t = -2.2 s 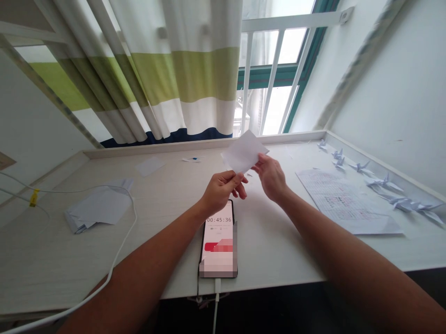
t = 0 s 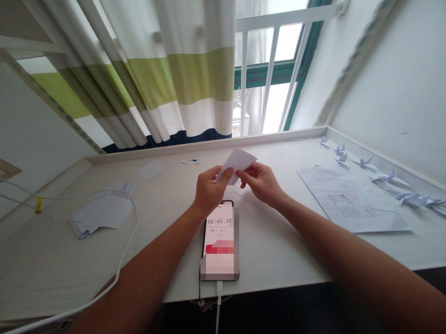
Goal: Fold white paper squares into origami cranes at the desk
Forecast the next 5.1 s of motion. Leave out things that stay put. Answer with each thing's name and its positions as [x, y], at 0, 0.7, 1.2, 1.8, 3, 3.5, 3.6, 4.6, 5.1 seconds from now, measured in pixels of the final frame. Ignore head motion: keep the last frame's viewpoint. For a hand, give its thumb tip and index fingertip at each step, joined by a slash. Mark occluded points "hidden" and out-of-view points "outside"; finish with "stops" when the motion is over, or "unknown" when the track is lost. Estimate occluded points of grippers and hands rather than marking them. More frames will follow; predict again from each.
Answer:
white paper sheet: [236, 164] [233, 162] [231, 182] [238, 180] [235, 182] [236, 181] [236, 180] [232, 178] [230, 178]
left hand: [233, 167]/[235, 171] [232, 166]/[233, 168] [231, 169]/[230, 156] [228, 165]/[230, 164] [231, 171]/[230, 167] [232, 171]/[231, 167] [232, 171]/[231, 166] [228, 167]/[227, 164] [228, 167]/[225, 163]
right hand: [234, 171]/[238, 173] [237, 168]/[239, 170] [240, 176]/[241, 180] [247, 164]/[244, 166] [241, 169]/[240, 166] [242, 169]/[241, 166] [242, 169]/[241, 166] [237, 166]/[235, 161] [235, 166]/[234, 163]

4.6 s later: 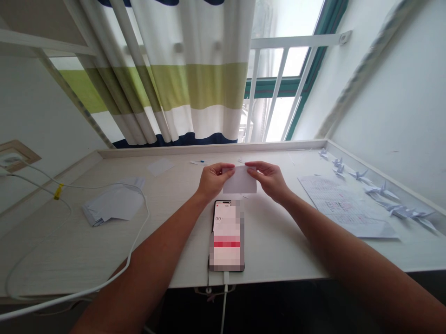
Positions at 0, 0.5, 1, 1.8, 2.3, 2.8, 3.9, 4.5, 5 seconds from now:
left hand: [237, 169]/[235, 167] [237, 170]/[234, 166] [239, 171]/[235, 167] [235, 169]/[232, 168] [238, 174]/[238, 167] [240, 173]/[239, 172] [235, 172]/[230, 172] [234, 171]/[231, 173] [242, 176]/[239, 177]
right hand: [246, 169]/[244, 165] [245, 169]/[243, 166] [248, 168]/[246, 166] [249, 167]/[248, 165] [248, 168]/[246, 168] [245, 172]/[244, 171] [250, 169]/[252, 172] [262, 159]/[261, 159] [248, 173]/[248, 177]

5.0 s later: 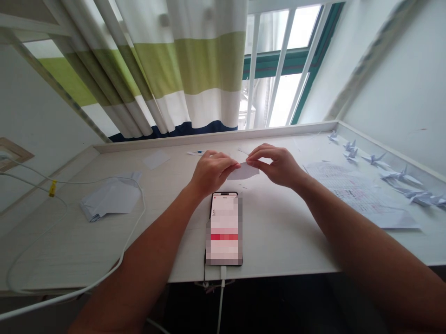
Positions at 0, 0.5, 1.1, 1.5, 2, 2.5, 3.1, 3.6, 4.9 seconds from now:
white paper sheet: [242, 172] [242, 174] [229, 163] [241, 172] [248, 161] [242, 173] stops
left hand: [240, 165]/[237, 167] [237, 164]/[233, 159] [230, 156]/[226, 161] [241, 163]/[236, 166] [224, 155]/[221, 159] [240, 164]/[237, 167] [239, 164]/[237, 166] [239, 164]/[239, 162] [232, 161]/[231, 165]
right hand: [247, 162]/[247, 166] [248, 163]/[248, 166] [265, 144]/[264, 145] [245, 163]/[243, 167] [256, 152]/[257, 155] [245, 163]/[243, 163] [242, 162]/[240, 163] [242, 161]/[240, 162] [247, 157]/[248, 162]

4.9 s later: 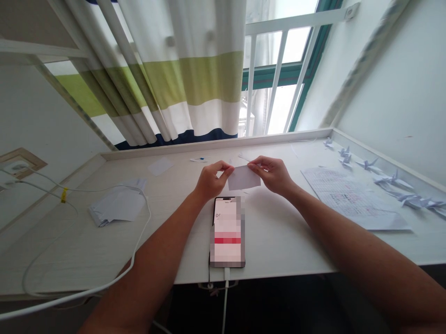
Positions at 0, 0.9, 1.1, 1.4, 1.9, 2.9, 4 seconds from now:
left hand: [233, 168]/[232, 172] [232, 165]/[229, 163] [231, 163]/[227, 159] [235, 164]/[230, 160] [237, 167]/[237, 163] [229, 166]/[233, 160] [232, 166]/[230, 158]

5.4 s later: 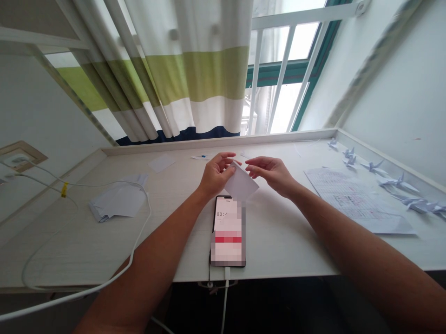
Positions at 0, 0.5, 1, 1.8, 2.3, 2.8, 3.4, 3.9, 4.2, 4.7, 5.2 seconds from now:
white paper sheet: [240, 182] [244, 181] [241, 182] [236, 159] [235, 153] [234, 159] [239, 158] stops
left hand: [239, 166]/[236, 156] [242, 162]/[235, 154] [242, 164]/[240, 164] [247, 168]/[242, 167] [245, 165]/[245, 167] [246, 168]/[245, 170] [250, 173]/[248, 178] [252, 171]/[250, 175] [252, 172]/[251, 170] stops
right hand: [246, 169]/[244, 164] [245, 169]/[247, 167] [244, 171]/[246, 170] [248, 164]/[252, 167] [247, 165]/[247, 170] [246, 169]/[247, 175] [247, 176]/[252, 183] [250, 173]/[253, 180] [251, 168]/[255, 177] [248, 170]/[252, 179] [249, 172]/[251, 179]

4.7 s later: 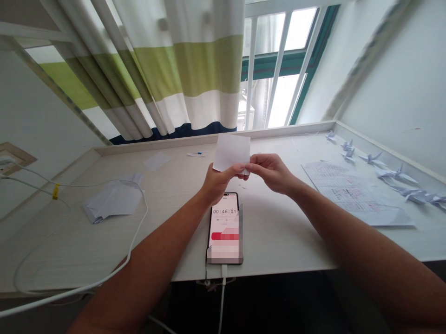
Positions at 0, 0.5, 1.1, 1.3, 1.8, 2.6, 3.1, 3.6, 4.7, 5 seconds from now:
white paper sheet: [232, 154] [233, 153] [233, 154] [231, 155] [232, 156] [233, 158] [233, 159] [234, 158] [235, 167] [234, 168]
left hand: [246, 164]/[245, 161] [247, 165]/[246, 164] [246, 166]/[244, 163] [244, 164]/[243, 160] [245, 165]/[245, 163] [244, 164]/[240, 156] [244, 164]/[242, 158] [244, 164]/[243, 162] [236, 163]/[243, 165] [245, 173]/[245, 166]

